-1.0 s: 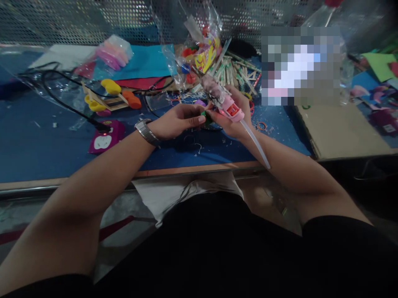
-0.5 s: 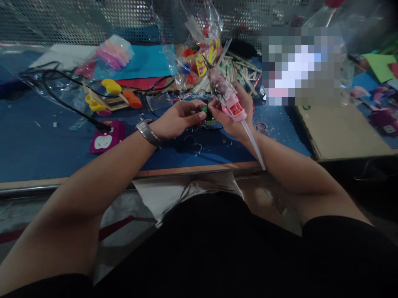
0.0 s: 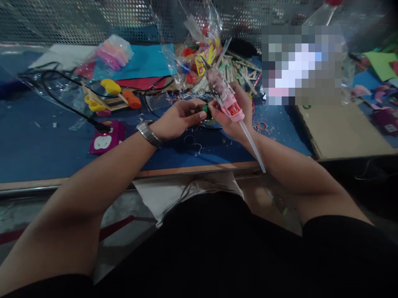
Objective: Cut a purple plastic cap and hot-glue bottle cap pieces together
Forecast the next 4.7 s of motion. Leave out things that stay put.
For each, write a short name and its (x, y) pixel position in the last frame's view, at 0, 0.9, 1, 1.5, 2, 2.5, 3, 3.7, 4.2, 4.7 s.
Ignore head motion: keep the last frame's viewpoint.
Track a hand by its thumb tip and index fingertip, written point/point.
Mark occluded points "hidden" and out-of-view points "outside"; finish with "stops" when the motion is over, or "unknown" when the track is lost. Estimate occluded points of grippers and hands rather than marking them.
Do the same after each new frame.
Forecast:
pink hot glue gun: (226, 99) (225, 99) (225, 99) (228, 97) (225, 99) (226, 97) (226, 95) (226, 97) (223, 96) (233, 89)
left hand: (208, 116)/(210, 114) (208, 117)/(208, 117) (207, 117)/(208, 117) (207, 119)/(206, 110) (209, 122)/(207, 106) (208, 121)/(207, 106) (207, 125)/(205, 108) (208, 122)/(207, 106) stops

